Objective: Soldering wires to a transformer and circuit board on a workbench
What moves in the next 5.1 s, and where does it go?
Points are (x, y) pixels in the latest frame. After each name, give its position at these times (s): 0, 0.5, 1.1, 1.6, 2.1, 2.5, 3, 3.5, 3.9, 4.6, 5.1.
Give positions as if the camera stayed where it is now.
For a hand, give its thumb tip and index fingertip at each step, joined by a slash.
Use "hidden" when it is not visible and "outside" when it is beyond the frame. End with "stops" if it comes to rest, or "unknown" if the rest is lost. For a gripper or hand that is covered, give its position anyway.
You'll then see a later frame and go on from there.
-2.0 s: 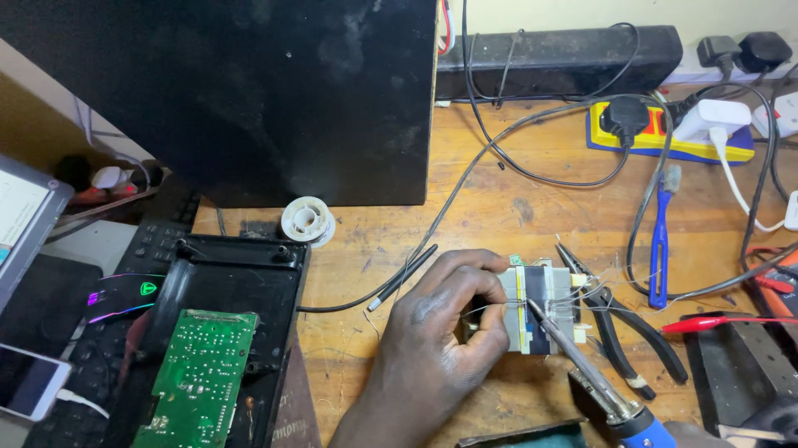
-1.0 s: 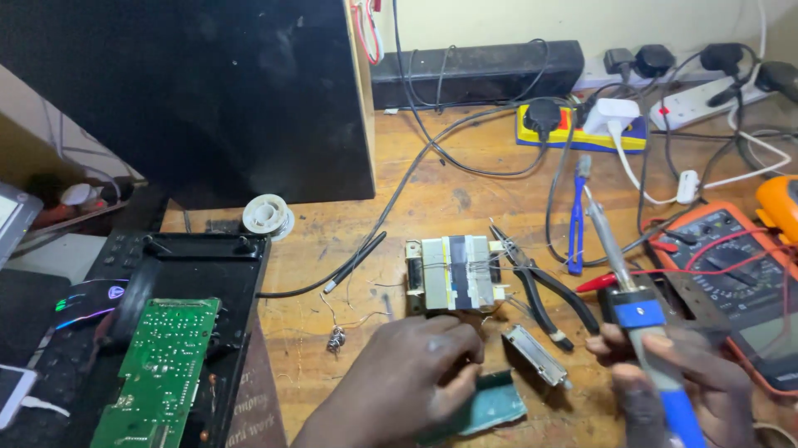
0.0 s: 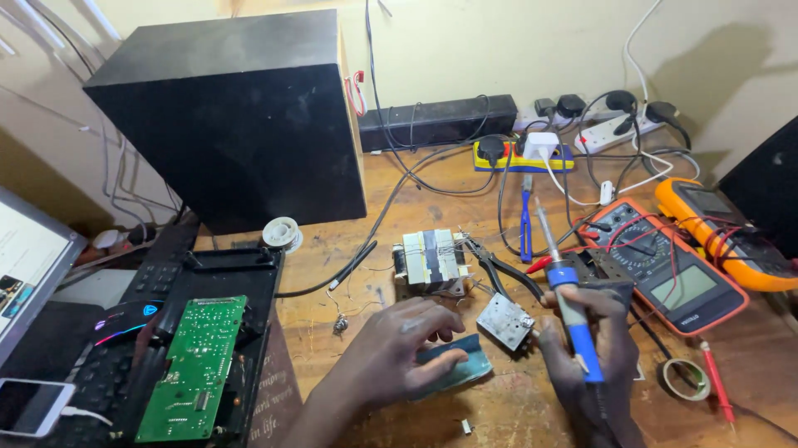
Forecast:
blue and grey soldering iron: (562, 276) (592, 287) (574, 292) (463, 254) (480, 260) (501, 269) (496, 315) (492, 315) (492, 316) (497, 315) (521, 307)
small coil of solder wire: (340, 325) (339, 323) (382, 318) (423, 313) (421, 329) (367, 311) (368, 307) (368, 307) (370, 308) (368, 307) (363, 301)
left hand: (464, 352)/(458, 332) (355, 280)/(341, 303) (354, 314)/(347, 315) (417, 320)/(412, 321) (414, 317)/(413, 313) (372, 284)/(372, 289) (371, 284)/(369, 288) (372, 286)/(372, 287) (373, 286)/(371, 288) (372, 284)/(372, 287) (362, 274)/(364, 273)
right hand: (547, 319)/(572, 290) (582, 322)/(607, 305) (569, 329)/(591, 310) (446, 317)/(469, 275) (457, 312)/(497, 275) (512, 302)/(521, 286) (515, 329)/(529, 329) (513, 329)/(527, 329) (511, 328)/(526, 331) (519, 328)/(532, 326) (533, 325)/(547, 313)

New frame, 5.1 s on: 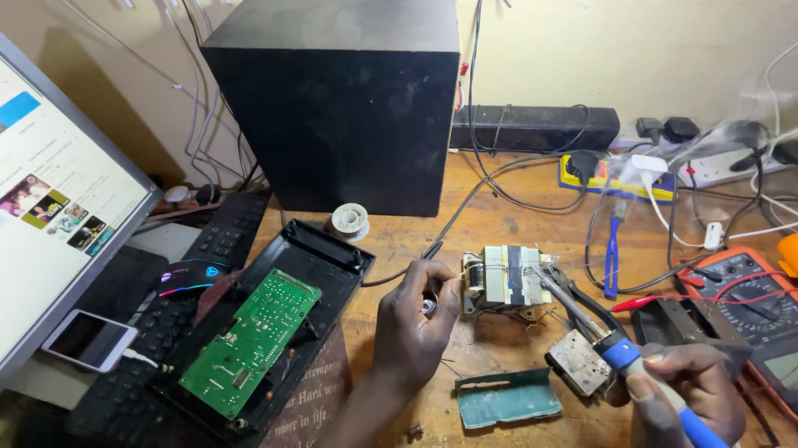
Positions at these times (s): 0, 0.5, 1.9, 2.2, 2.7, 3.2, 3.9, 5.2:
blue and grey soldering iron: (620, 352) (618, 319) (576, 300) (576, 300) (574, 300) (581, 299) (618, 289) (578, 294)
small coil of solder wire: (428, 306) (430, 295) (431, 297) (431, 297) (430, 297) (429, 298) (424, 296) (450, 277)
left hand: (452, 285)/(452, 283) (453, 277)/(456, 256) (453, 277)/(458, 262) (453, 276)/(458, 262) (451, 275)/(457, 262) (449, 275)/(455, 261) (445, 274)/(451, 261) (464, 256)/(469, 249)
right hand: (634, 377)/(651, 366) (637, 343)/(649, 329) (595, 322)/(606, 309) (594, 325)/(606, 308) (587, 325)/(601, 310) (596, 325)/(611, 307) (653, 308)/(656, 290) (599, 313)/(605, 303)

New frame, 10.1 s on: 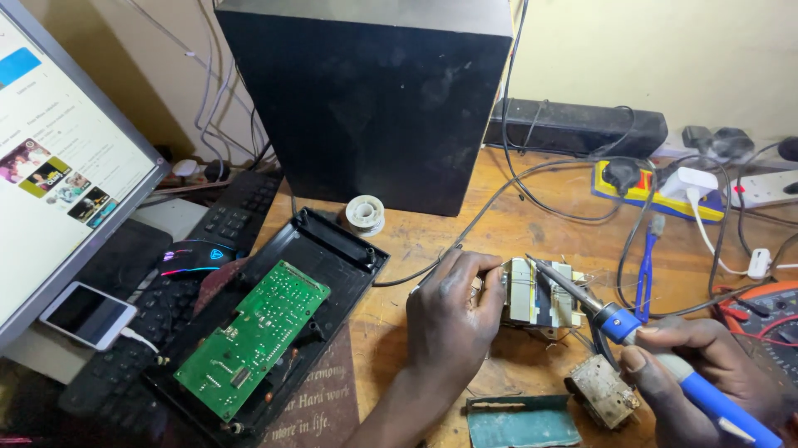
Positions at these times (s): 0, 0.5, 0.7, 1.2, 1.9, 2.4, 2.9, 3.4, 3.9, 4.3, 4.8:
blue and grey soldering iron: (618, 325) (610, 324) (613, 324) (618, 323) (653, 322) (671, 345) (657, 349) (677, 351) (647, 360) (664, 362) (684, 317)
small coil of solder wire: (476, 291) (475, 291) (474, 292) (474, 292) (456, 292) hidden hidden hidden hidden hidden hidden
left hand: (494, 274)/(498, 269) (493, 272)/(497, 267) (492, 272)/(496, 270) (492, 272)/(496, 268) (476, 269)/(480, 264) (494, 285)/(503, 262) (524, 324)/(518, 244) (551, 338)/(502, 279) (553, 328)/(500, 282) (537, 332)/(527, 244) (537, 331)/(532, 243)
right hand: (634, 352)/(648, 339) (626, 352)/(639, 341) (631, 355)/(643, 339) (635, 350)/(648, 340) (690, 345)/(690, 327) (707, 381)/(710, 353) (691, 384)/(696, 360) (705, 385)/(718, 364) (663, 393)/(684, 377) (681, 399)/(701, 379) (675, 355)/(709, 334)

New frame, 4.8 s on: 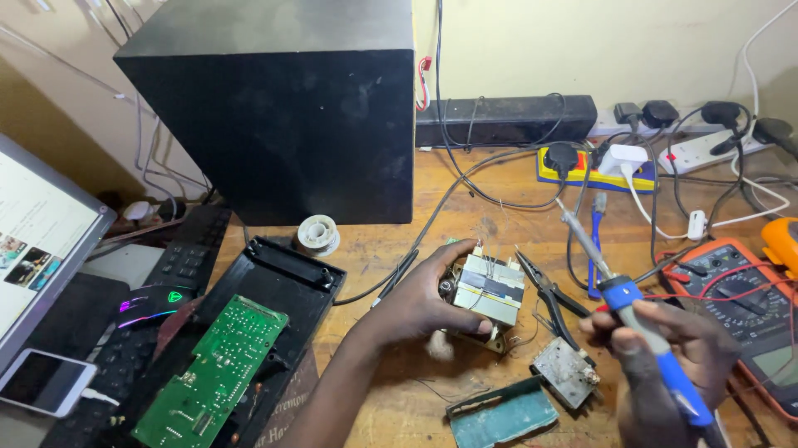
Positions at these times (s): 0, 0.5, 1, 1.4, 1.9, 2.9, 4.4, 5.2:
blue and grey soldering iron: (621, 294) (559, 236) (652, 238) (609, 290) (613, 310) (560, 220) (563, 218) (669, 384)
transformer: (489, 292) (489, 298) (492, 299) (493, 297) (497, 288) (495, 328) (500, 304) (505, 312)
left hand: (485, 330)/(478, 241) (439, 262)/(432, 242) (443, 288)/(473, 247) (466, 334)/(472, 253) (543, 310)/(463, 272) (526, 366)/(463, 292) (535, 319)/(457, 272) (488, 319)/(490, 317)
right hand: (617, 331)/(645, 306) (507, 339)/(565, 251) (571, 329)/(641, 259) (567, 393)/(607, 305) (572, 408)/(612, 318) (538, 312)/(553, 230) (526, 298)/(555, 223) (710, 429)/(708, 395)

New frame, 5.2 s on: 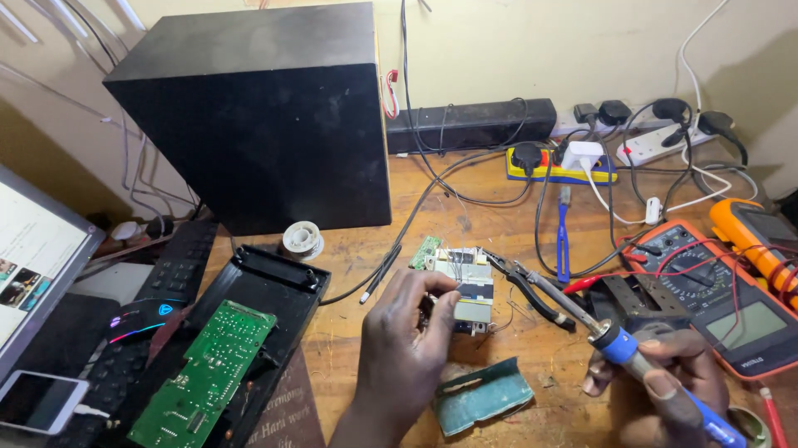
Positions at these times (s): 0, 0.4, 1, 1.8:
blue and grey soldering iron: (616, 345) (602, 350) (593, 348) (588, 352)
left hand: (450, 296)/(452, 294) (466, 296)/(468, 301) (450, 301)/(450, 303) (450, 303)/(450, 304)
right hand: (650, 380)/(649, 351) (635, 388)/(635, 359) (628, 387)/(627, 355) (621, 390)/(621, 358)

